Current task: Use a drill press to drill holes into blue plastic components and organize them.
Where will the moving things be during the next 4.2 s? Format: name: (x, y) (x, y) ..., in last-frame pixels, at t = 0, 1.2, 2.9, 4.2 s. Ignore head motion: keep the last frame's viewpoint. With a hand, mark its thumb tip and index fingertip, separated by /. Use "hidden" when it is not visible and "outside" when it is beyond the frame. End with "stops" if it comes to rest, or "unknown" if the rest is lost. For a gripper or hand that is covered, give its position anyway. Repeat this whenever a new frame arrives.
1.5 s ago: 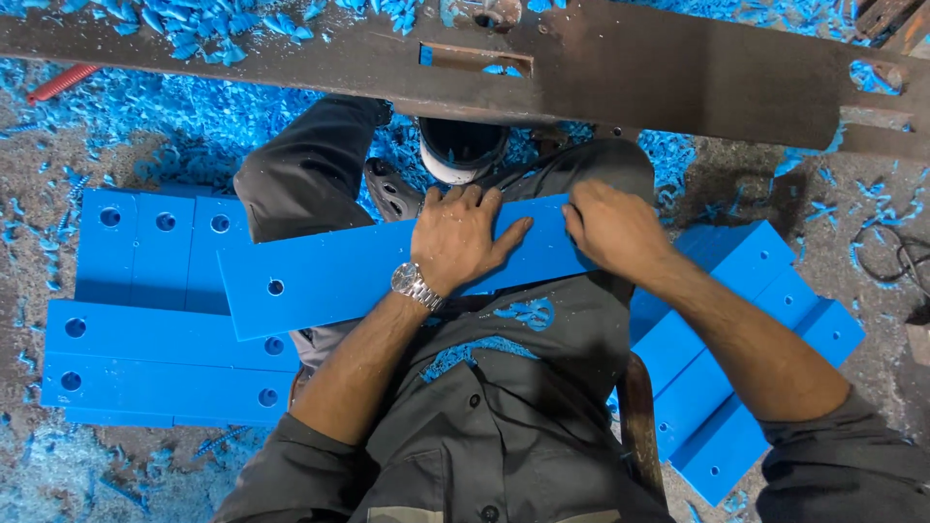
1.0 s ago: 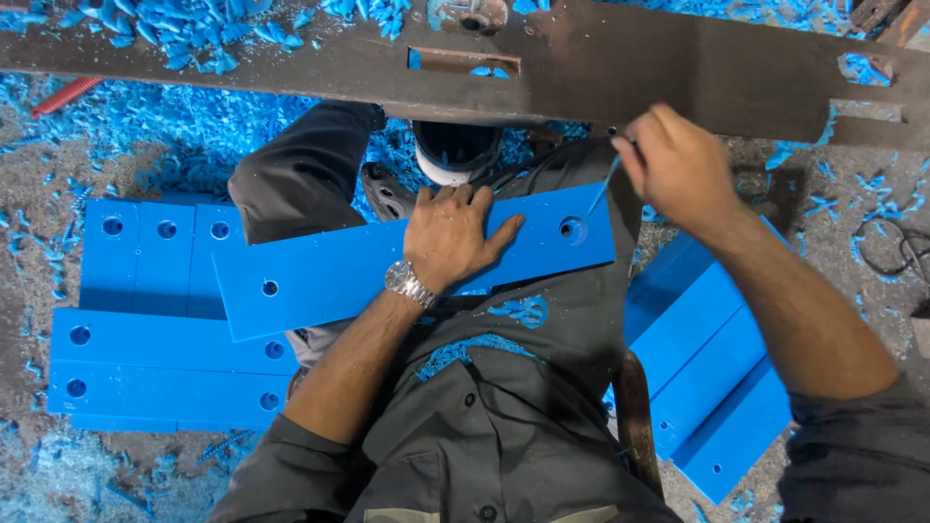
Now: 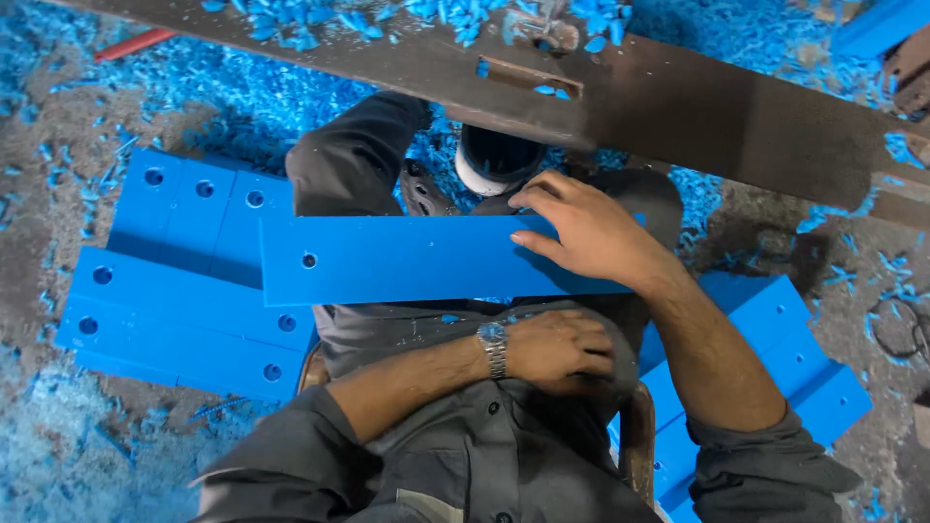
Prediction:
blue plastic plate with two holes: (458, 257) (617, 145) (407, 215) (441, 144)
left hand: (588, 387)/(598, 372) (477, 150)/(467, 125) (493, 217)/(489, 131) (531, 146)/(528, 47)
right hand: (518, 241)/(516, 205) (701, 184)/(697, 125) outside outside

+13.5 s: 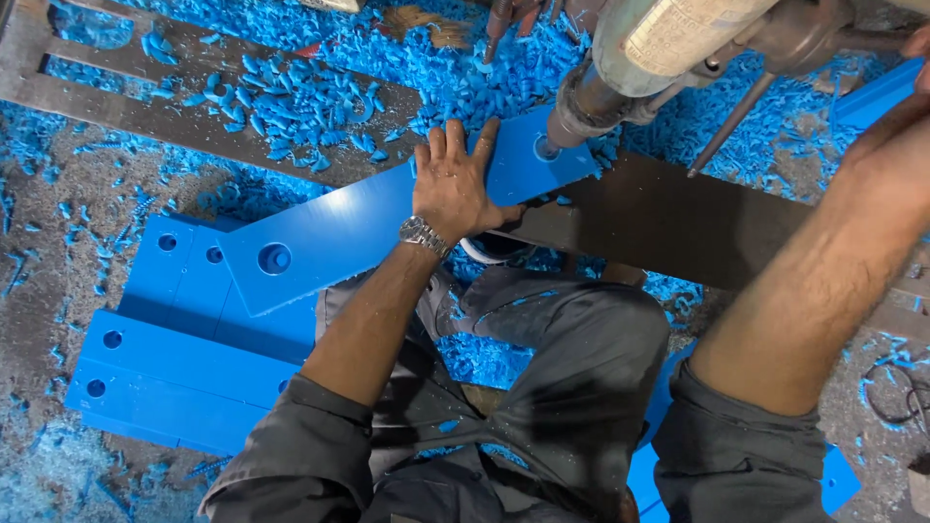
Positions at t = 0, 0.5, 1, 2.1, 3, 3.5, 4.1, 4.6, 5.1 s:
drill press feed handle: hidden (810, 46) (816, 43) (818, 54) (815, 57) (815, 55) (814, 60) stops

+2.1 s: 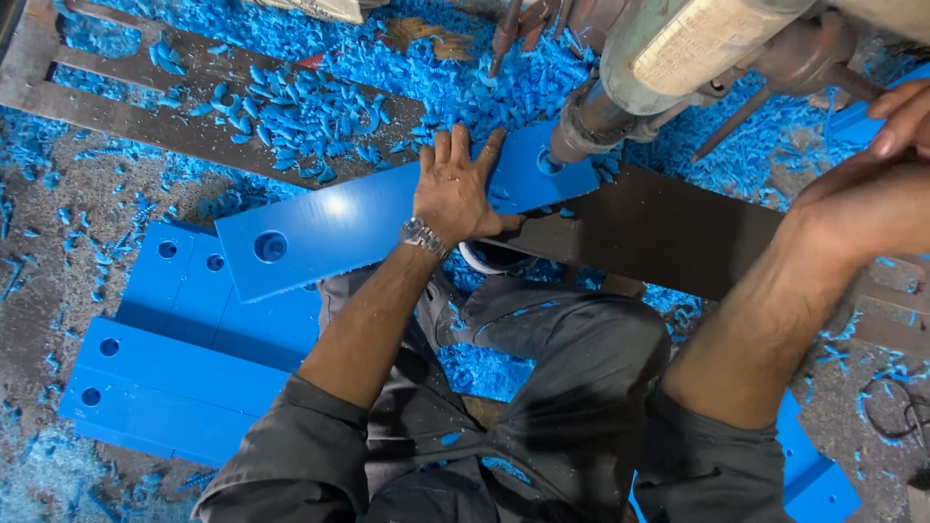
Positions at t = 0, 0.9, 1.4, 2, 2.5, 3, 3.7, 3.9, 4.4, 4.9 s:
blue plastic plate with two holes: (411, 209) (411, 207) (411, 204) (411, 207) (410, 205) (410, 205) (416, 213) (414, 208) (414, 203) (414, 287)
drill press feed handle: (817, 61) (813, 64) (813, 62) (812, 67) (817, 67) (815, 73) (809, 72) (809, 94) (771, 79) (759, 66)
left hand: (516, 226)/(498, 127) (516, 227)/(497, 127) (519, 220)/(497, 125) (514, 226)/(499, 127) (516, 224)/(498, 127) (517, 228)/(500, 130) (518, 228)/(499, 132) (518, 227)/(497, 129) (519, 217)/(496, 126) (510, 308)/(499, 216)
right hand: outside/(899, 159) outside/(891, 196) outside/(876, 197) outside/(870, 205) (929, 207)/(867, 214) outside/(856, 220) outside/(859, 139) (857, 24)/(793, 58) (751, 179)/(702, 229) (754, 136)/(710, 173)

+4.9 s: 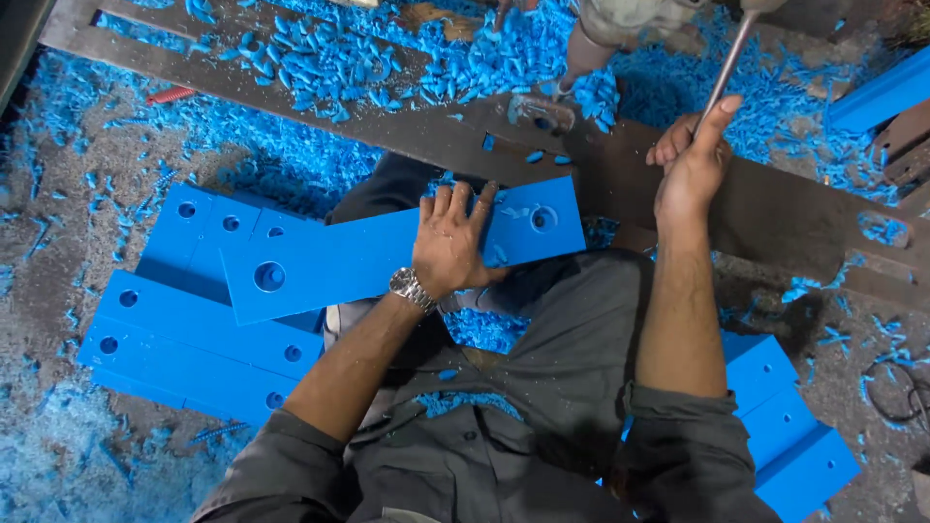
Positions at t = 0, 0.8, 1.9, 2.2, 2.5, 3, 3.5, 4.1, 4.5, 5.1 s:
blue plastic plate with two holes: (407, 248) (449, 329) (444, 334) stops
left hand: (499, 273)/(489, 181) (570, 340)/(577, 295) (523, 319)/(490, 302) (524, 319)/(492, 297) (524, 319)/(493, 298) stops
right hand: (735, 105)/(695, 144) (718, 102)/(690, 131) (592, 344)/(596, 331) (599, 339)/(599, 327) (589, 339)/(591, 328) (574, 310)/(591, 299) (577, 335)/(596, 334) (573, 375)/(585, 369) (591, 353)/(599, 344) (592, 361)/(601, 354)

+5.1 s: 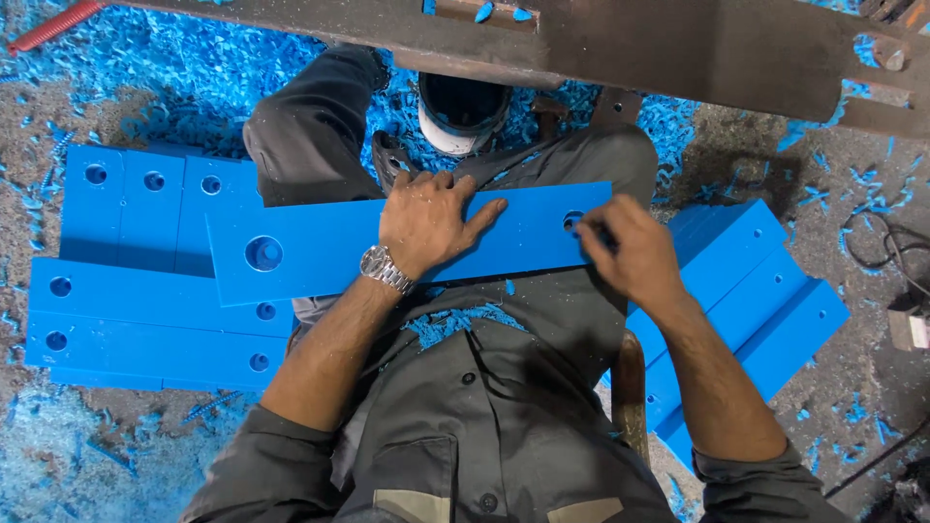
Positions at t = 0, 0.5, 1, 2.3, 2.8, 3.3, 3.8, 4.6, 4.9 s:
blue plastic plate with two holes: (411, 243) (413, 243) (410, 242) outside (109, 376) (178, 330) (157, 346) (132, 358) (83, 378)
left hand: (502, 209)/(467, 193) (501, 209)/(469, 193) (500, 208)/(466, 195) (179, 310)/(70, 342) (174, 337)/(174, 333) (233, 300)/(231, 307) (216, 301)/(185, 320) (332, 313)/(306, 290) (325, 268)/(301, 260)
right hand: (573, 244)/(582, 234) (574, 221)/(581, 211) (618, 256)/(639, 249) (377, 335)/(358, 238) (229, 362)/(204, 313) (265, 381)/(260, 367) (274, 395)/(273, 379) (279, 387)/(280, 371) (288, 380)/(271, 362)

